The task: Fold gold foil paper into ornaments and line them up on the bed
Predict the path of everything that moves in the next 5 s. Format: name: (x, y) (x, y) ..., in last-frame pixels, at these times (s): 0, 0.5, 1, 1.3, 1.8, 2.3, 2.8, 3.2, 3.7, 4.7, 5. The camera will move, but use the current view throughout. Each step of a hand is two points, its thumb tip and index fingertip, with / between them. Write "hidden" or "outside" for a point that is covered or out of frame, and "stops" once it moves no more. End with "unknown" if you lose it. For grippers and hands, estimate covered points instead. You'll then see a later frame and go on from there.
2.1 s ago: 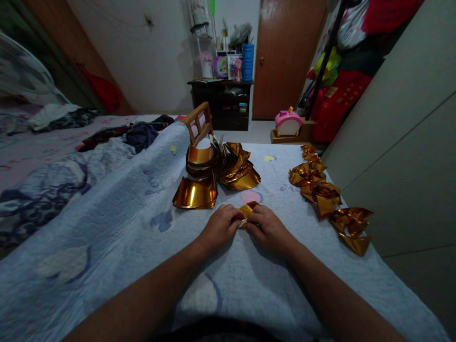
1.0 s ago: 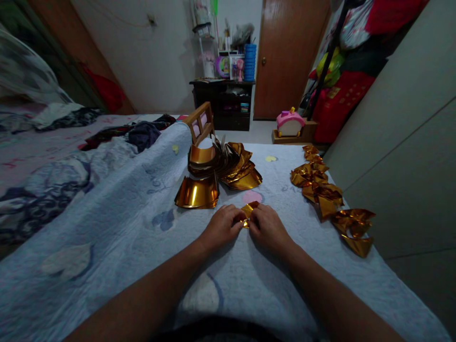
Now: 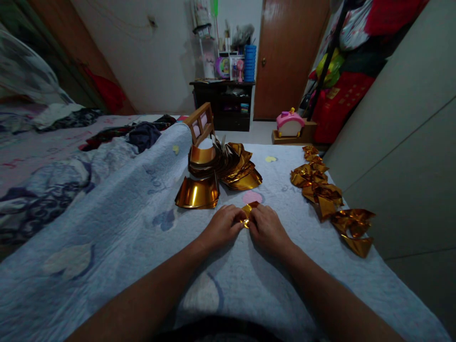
folded gold foil paper: (247, 215) (249, 214) (249, 214) (250, 214) (249, 214) (251, 208) (252, 218) (254, 225) (259, 223) (258, 226) (259, 226)
left hand: (243, 224)/(246, 222) (241, 224)/(246, 222) (240, 224)/(246, 223) (245, 223)/(246, 222) (247, 227)/(253, 219) (254, 222)/(247, 210) (255, 225)/(251, 214) (249, 215)/(252, 214) (258, 233)/(257, 221) (255, 230)/(259, 221) (255, 230)/(261, 223)
right hand: (250, 221)/(249, 222) (250, 223)/(252, 214) (261, 213)/(259, 208) (260, 207)/(257, 204) (259, 209)/(256, 211) (252, 216)/(260, 194) (254, 225)/(251, 210) (258, 227)/(253, 210) (263, 223)/(255, 205) (269, 234)/(255, 211) (265, 230)/(254, 210)

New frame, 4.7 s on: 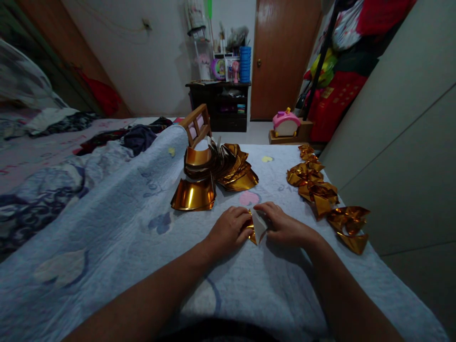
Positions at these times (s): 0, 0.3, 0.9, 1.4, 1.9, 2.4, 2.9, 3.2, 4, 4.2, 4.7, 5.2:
left hand: (252, 231)/(256, 221) (252, 231)/(258, 223) (256, 234)/(259, 233) (258, 235)/(261, 231) (257, 234)/(259, 234) stops
right hand: (266, 234)/(251, 212) (262, 230)/(250, 210) (260, 230)/(251, 209) (261, 229)/(251, 207) (262, 214)/(257, 206) (259, 215)/(255, 216) (260, 217)/(255, 220) (259, 217)/(255, 221) (257, 218)/(253, 221) (258, 218)/(252, 221) (261, 219)/(254, 222) (261, 218)/(252, 217)

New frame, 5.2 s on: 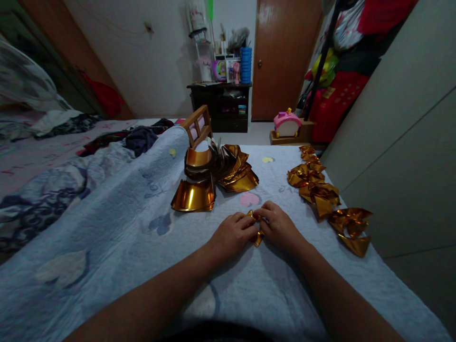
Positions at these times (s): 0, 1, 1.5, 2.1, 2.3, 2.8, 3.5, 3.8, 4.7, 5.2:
right hand: (261, 219)/(252, 219) (259, 219)/(252, 220) (261, 220)/(252, 217) (261, 221)/(252, 215) (259, 219)/(252, 218) (260, 214)/(256, 212) (257, 211)/(255, 212) (257, 213)/(254, 214) (255, 210)/(254, 212) (259, 218)/(253, 218)

